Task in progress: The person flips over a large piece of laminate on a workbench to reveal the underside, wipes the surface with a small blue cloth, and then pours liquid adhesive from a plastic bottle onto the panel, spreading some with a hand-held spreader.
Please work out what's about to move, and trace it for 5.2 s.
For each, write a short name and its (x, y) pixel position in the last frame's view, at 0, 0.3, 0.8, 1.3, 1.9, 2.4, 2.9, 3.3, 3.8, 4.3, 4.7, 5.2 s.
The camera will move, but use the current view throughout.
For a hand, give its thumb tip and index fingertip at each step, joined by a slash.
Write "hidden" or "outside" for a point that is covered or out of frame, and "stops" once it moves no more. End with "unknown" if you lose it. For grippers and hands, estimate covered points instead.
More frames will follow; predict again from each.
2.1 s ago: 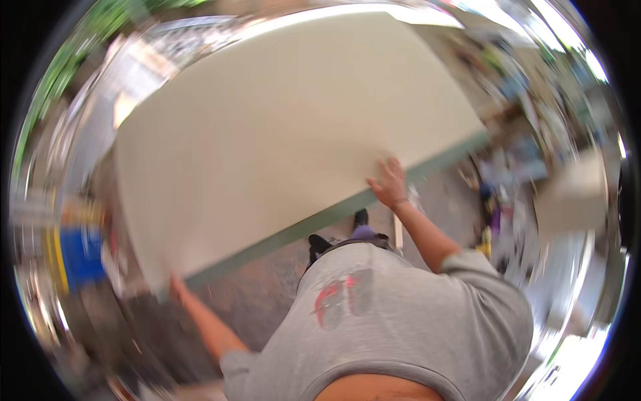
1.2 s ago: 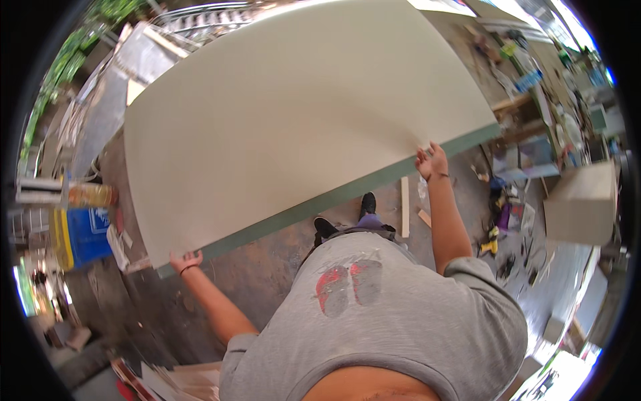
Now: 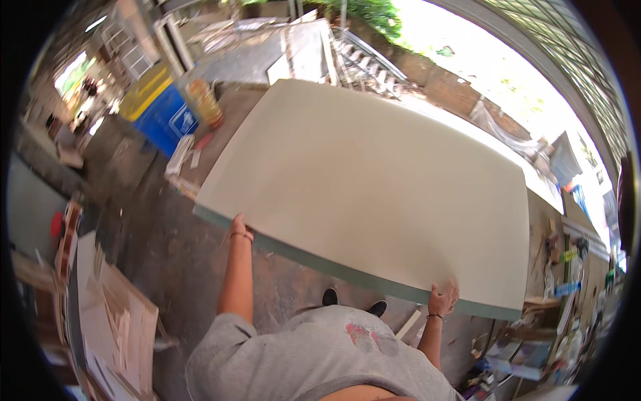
large laminate sheet, cream with grey underside: (376, 185) (359, 190) (355, 198) (351, 192) (377, 188) (378, 194) (381, 198) (381, 205) (402, 197) (371, 218) (371, 226) (377, 211)
left hand: (241, 211)/(246, 210) (245, 214)/(248, 216) (257, 219)/(259, 222) (283, 270)/(281, 271) (313, 232)/(303, 212) (298, 256)/(282, 235) (283, 252)/(281, 256) (256, 278)/(260, 278) (246, 276)/(252, 277) (249, 281)/(246, 295) (249, 296)/(245, 315) (265, 295)/(256, 309)
right hand: (435, 287)/(453, 280) (435, 287)/(452, 280) (417, 279)/(437, 265) (396, 275)/(413, 254) (421, 266)/(438, 254) (399, 304)/(418, 278) (392, 302)/(400, 282) (447, 230)/(454, 218) (508, 218)/(520, 223) (510, 216)/(519, 221) (508, 223)/(515, 227) (431, 170)/(438, 150)

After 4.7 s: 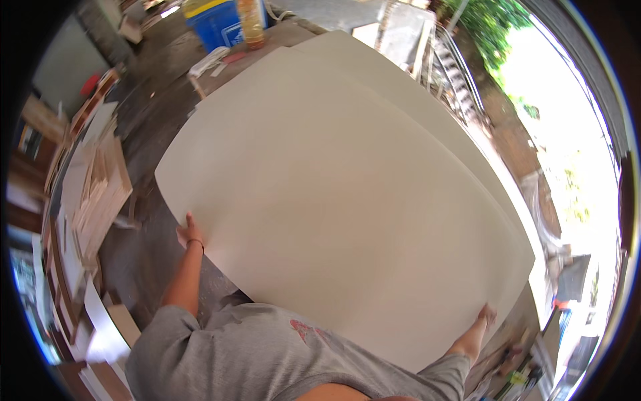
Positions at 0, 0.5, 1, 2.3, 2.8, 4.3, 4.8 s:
large laminate sheet, cream with grey underside: (335, 211) (350, 199) (349, 185) (311, 183) (334, 200) (346, 321) (344, 298)
left hand: (189, 211)/(180, 227) (203, 218)/(193, 226) (201, 218)/(199, 230) (196, 225)/(187, 240) (188, 225)/(192, 231) (153, 229)/(149, 227) (159, 223)/(147, 223)
right hand: (485, 302)/(489, 311) (437, 194)/(458, 179) (442, 157)/(457, 157) (442, 159)/(455, 164) (443, 195)/(458, 193) outside/(438, 400) (442, 384)/(434, 387)

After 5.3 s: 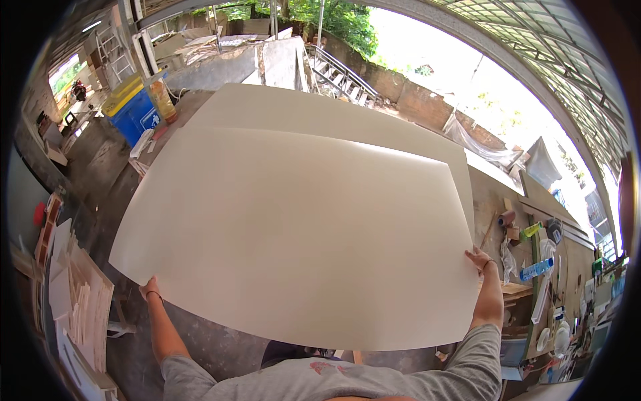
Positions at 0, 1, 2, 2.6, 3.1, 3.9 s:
large laminate sheet, cream with grey underside: (306, 231) (344, 263) (323, 259) (324, 257) (308, 251) (315, 275)
left hand: (151, 273)/(146, 277) (150, 272)/(151, 278) (162, 291)/(168, 297) (155, 296)/(158, 309) (159, 297)/(156, 310) (188, 305)/(186, 318)
right hand: (466, 251)/(474, 249) (468, 281)/(480, 271) (407, 201)/(420, 197) (457, 225)/(469, 222) (462, 220)/(466, 202) (526, 210)/(536, 186)

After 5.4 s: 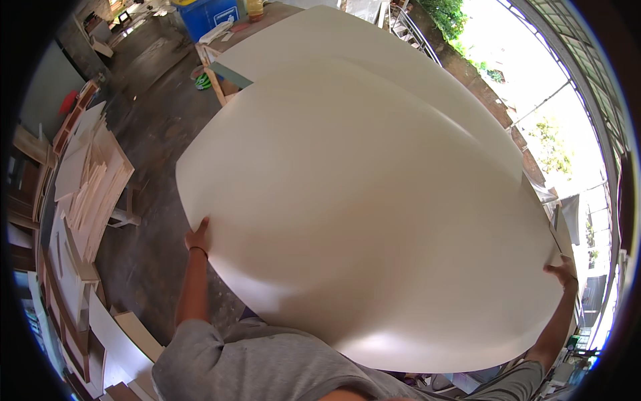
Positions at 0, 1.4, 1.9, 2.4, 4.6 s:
large laminate sheet, cream with grey underside: (356, 216) (428, 332) (430, 181) (400, 72) (418, 96)
left hand: (210, 217)/(202, 225) (241, 269)/(241, 266) (251, 196)/(253, 200) (247, 114)/(247, 117) (295, 55)/(320, 41)

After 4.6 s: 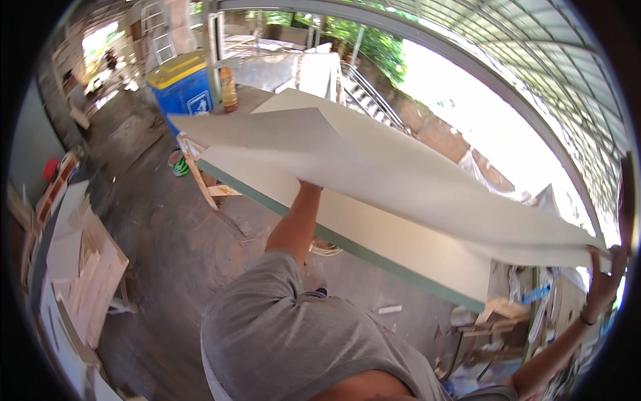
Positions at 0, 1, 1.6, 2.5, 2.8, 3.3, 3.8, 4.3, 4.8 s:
large laminate sheet, cream with grey underside: (391, 180) (359, 204) (351, 199) (343, 202) (345, 200) (352, 202) (345, 210) (345, 206) (337, 200)
left hand: (282, 160)/(301, 142) (271, 217)/(275, 221) (273, 208)/(276, 221) (258, 179)/(260, 187) (256, 179)/(255, 185) (249, 179)/(253, 184) (243, 192)/(242, 201) (245, 197)/(242, 205) (230, 186)/(226, 178)

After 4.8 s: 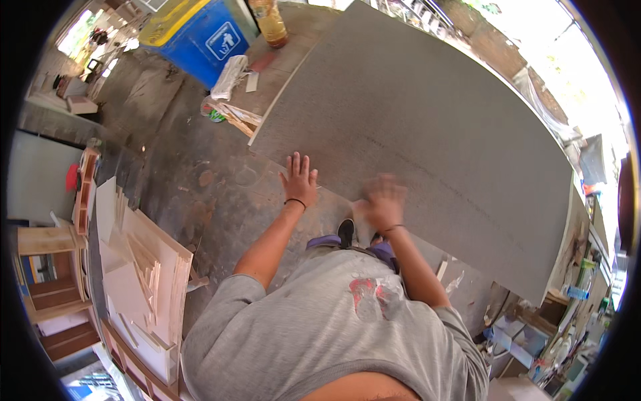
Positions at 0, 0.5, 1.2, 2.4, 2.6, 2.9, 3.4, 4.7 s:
large laminate sheet, cream with grey underside: (426, 145) (411, 148) (413, 155) (413, 140) stops
small red and blue sanding pad: (263, 61) (263, 61) (263, 61) (278, 60) (318, 113) (305, 114) (359, 30) (380, 44)
left hand: (315, 172)/(305, 158) (266, 144)/(250, 138) (261, 140)/(253, 142) (277, 70)/(280, 73) (307, 124)/(316, 117) (270, 111)/(265, 103) (269, 116)/(263, 112) (269, 114)/(262, 114)
right hand: (369, 205)/(378, 186) (514, 224)/(521, 235) (277, 175)/(275, 161) (329, 139)/(335, 133) (311, 119)/(318, 117) (314, 124)/(310, 118) (349, 42)/(348, 35) (399, 61)/(401, 53)

